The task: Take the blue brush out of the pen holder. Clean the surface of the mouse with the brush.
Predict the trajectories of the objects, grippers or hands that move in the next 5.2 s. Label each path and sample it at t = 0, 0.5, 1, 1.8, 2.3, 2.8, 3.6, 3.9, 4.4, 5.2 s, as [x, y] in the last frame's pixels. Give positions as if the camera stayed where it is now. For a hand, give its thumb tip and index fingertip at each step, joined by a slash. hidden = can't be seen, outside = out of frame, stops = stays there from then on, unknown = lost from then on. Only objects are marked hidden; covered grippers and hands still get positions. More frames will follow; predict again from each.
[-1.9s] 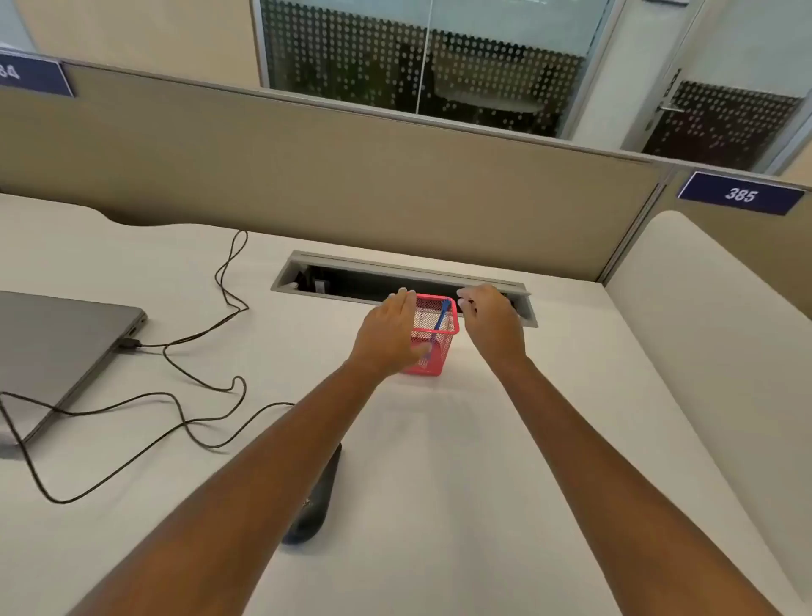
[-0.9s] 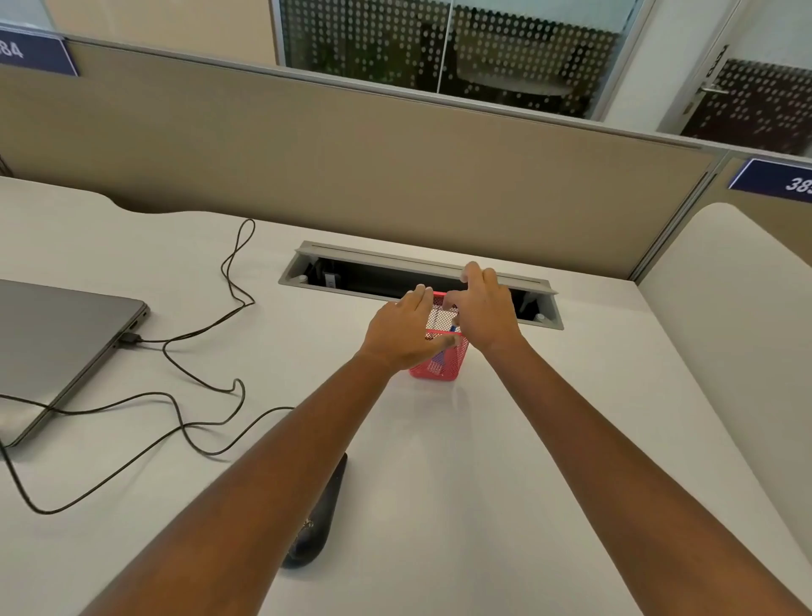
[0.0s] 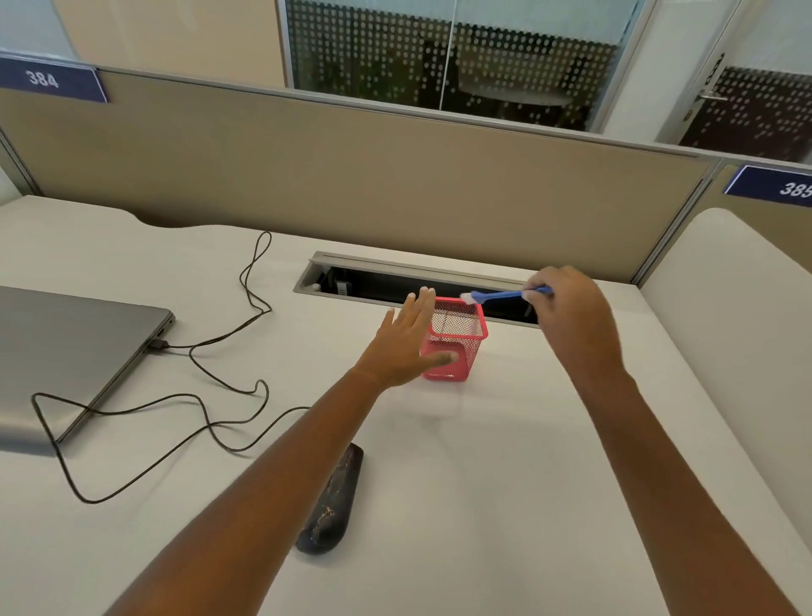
small blue brush: [507, 295] [509, 443] [437, 476] [357, 413] [356, 412] [370, 404] [393, 438] [385, 430] [356, 441] [328, 446]
left hand: [456, 352]/[431, 290] [342, 456]/[330, 388] [311, 542]/[297, 440] [321, 562]/[314, 419] [325, 556]/[303, 414] [323, 558]/[297, 415] [321, 559]/[305, 415] [323, 559]/[308, 417] [324, 559]/[309, 418] [325, 555]/[313, 421]
right hand: [535, 286]/[533, 287] [521, 440]/[524, 445] [458, 474]/[452, 472] [378, 395]/[377, 402] [370, 396]/[373, 398] [387, 385]/[390, 391] [411, 425]/[412, 429] [403, 416]/[404, 421] [376, 432]/[372, 425] [349, 432]/[344, 428]

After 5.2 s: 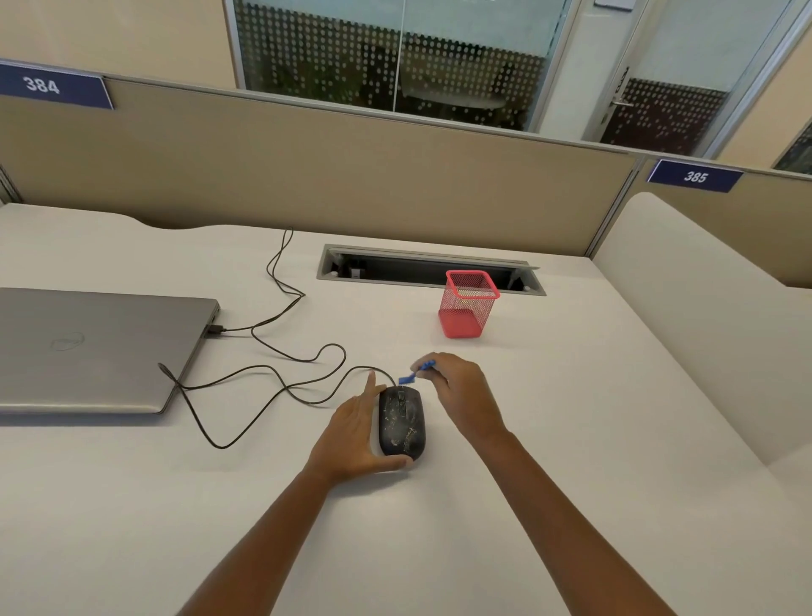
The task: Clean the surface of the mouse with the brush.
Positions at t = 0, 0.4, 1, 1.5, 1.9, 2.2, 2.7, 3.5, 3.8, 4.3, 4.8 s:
small blue brush: [417, 373] [419, 398] [427, 360] [421, 359] [423, 361] [427, 352] [415, 365] [414, 386] [406, 369] [409, 378] [414, 387]
right hand: [425, 365]/[418, 365] [430, 387]/[421, 391] [432, 342]/[436, 353] [428, 341]/[429, 350] [431, 344]/[432, 354] [429, 337]/[431, 350] [422, 350]/[417, 354] [422, 375]/[412, 378] [411, 353]/[404, 356] [416, 361]/[410, 363] [421, 372]/[414, 376]

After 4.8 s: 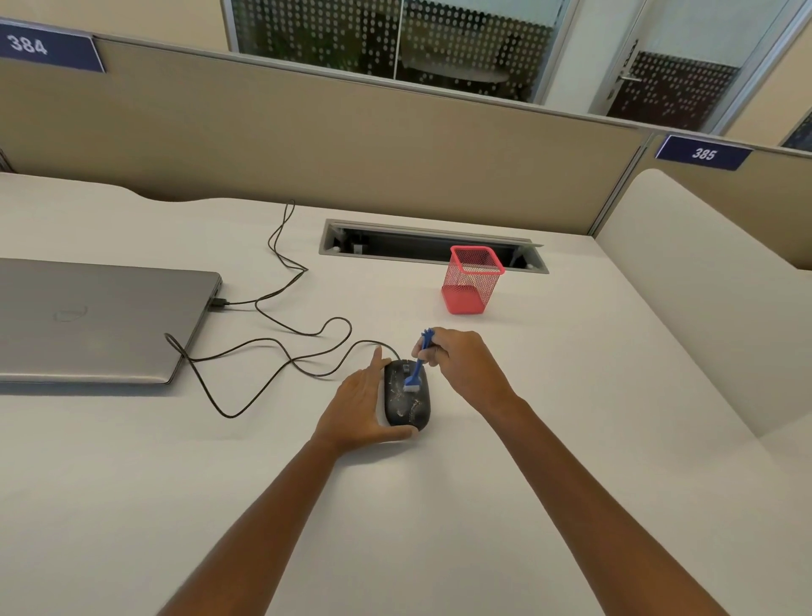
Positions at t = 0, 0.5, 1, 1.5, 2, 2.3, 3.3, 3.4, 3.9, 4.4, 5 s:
small blue brush: [420, 359] [429, 361] [425, 358] [445, 360] [452, 386] [447, 367] [469, 394] [454, 395] [467, 406] [473, 412] [479, 405]
right hand: [427, 344]/[420, 349] [436, 348]/[428, 353] [433, 348]/[425, 352] [457, 351]/[448, 354] [464, 380]/[452, 381] [458, 355]/[452, 358] [483, 387]/[477, 386] [469, 388]/[463, 386] [482, 403]/[474, 399] [484, 410]/[478, 407] [486, 406]/[482, 400]

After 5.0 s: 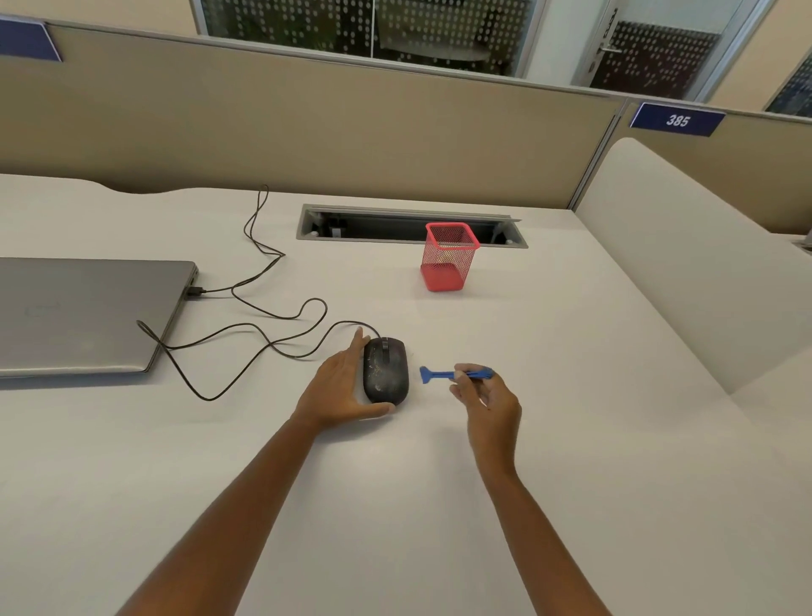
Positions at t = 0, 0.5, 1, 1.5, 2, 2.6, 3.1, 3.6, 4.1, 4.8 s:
small blue brush: [453, 375] [410, 419] [392, 391] [384, 385] [372, 369] [367, 382] [379, 347] [341, 322] [342, 339] [350, 331]
left hand: [398, 407]/[366, 327] [395, 408]/[365, 329] [391, 407]/[360, 332] [382, 416]/[352, 340] [380, 413]/[354, 342] [383, 409]/[356, 346] [367, 371]/[362, 341] [343, 321]/[346, 316] [326, 321]/[329, 327] [338, 312]/[341, 321]
right hand: [460, 375]/[456, 369] [422, 428]/[412, 416] [407, 409]/[392, 395] [399, 403]/[383, 390] [386, 378]/[374, 370] [381, 409]/[366, 393] [389, 341]/[384, 340] [376, 354]/[389, 310] [379, 400]/[390, 332] [380, 399]/[388, 352]

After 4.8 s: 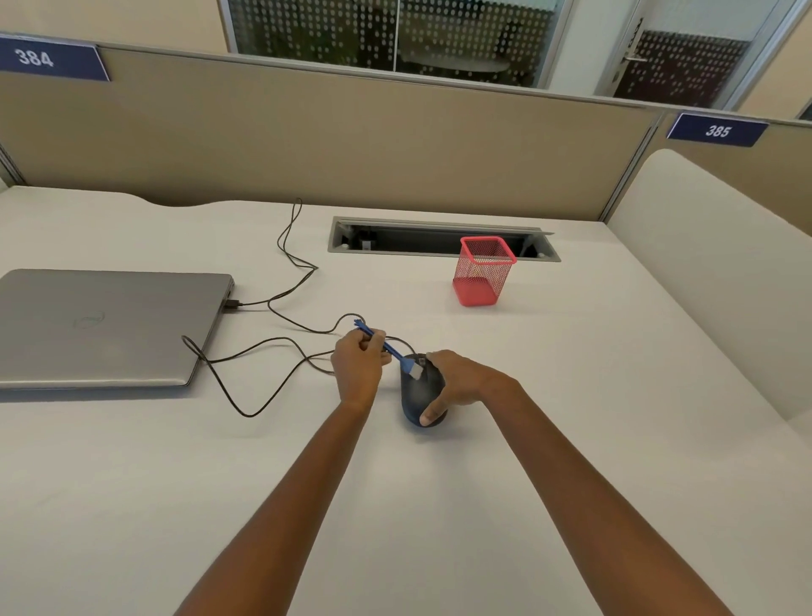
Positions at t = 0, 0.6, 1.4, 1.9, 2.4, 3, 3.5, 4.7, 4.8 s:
small blue brush: [388, 348] [383, 339] [369, 340] [375, 357] [383, 367] [379, 375] [375, 376] [451, 331] [458, 330]
left hand: [376, 328]/[379, 338] [372, 322]/[374, 330] [361, 324]/[364, 338] [359, 339]/[365, 353] [367, 349]/[374, 363] [364, 357]/[369, 370] [360, 359]/[364, 371] [433, 363]/[412, 315] [431, 395]/[402, 330]
right hand: [419, 419]/[424, 369] [419, 420]/[422, 367] [420, 420]/[424, 364] [420, 421]/[416, 365] [420, 422]/[420, 369] [421, 420]/[422, 369] [420, 422]/[423, 370] [443, 326]/[443, 323] [456, 328]/[452, 324]

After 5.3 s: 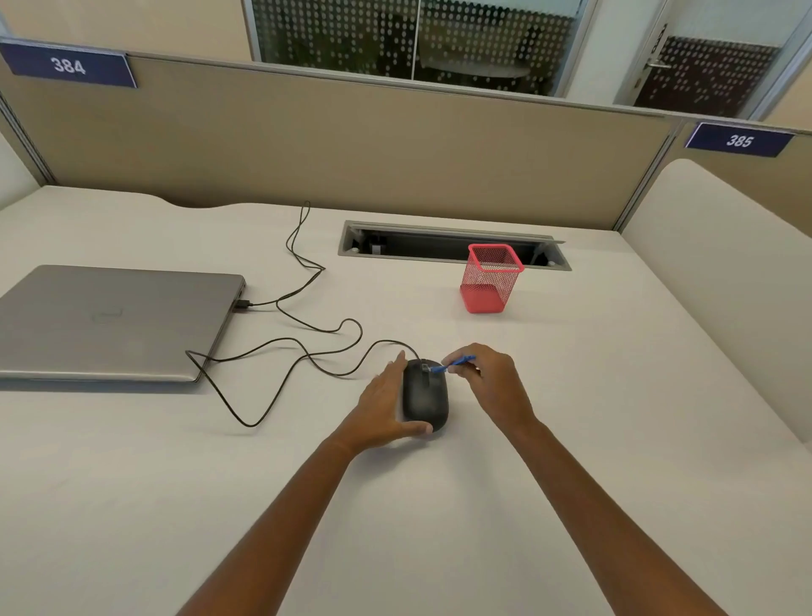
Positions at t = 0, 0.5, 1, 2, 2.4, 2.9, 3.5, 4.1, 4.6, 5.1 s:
small blue brush: [452, 365] [484, 391] [445, 353] [448, 414] [442, 440] [428, 437] [424, 434] [456, 425] [479, 384] [451, 362]
left hand: [437, 429]/[406, 355] [434, 429]/[404, 354] [430, 425]/[400, 359] [422, 430]/[399, 366] [418, 430]/[400, 371] [417, 438]/[400, 373] [398, 434]/[397, 374] [414, 429]/[396, 372] [428, 435]/[403, 361] [429, 433]/[399, 356]
right hand: [455, 366]/[450, 365] [487, 395]/[479, 390] [451, 350]/[443, 351] [455, 423]/[443, 411] [450, 452]/[438, 437] [438, 444]/[424, 436] [429, 440]/[419, 434] [465, 441]/[451, 423] [479, 387]/[474, 381] [457, 359]/[450, 359]

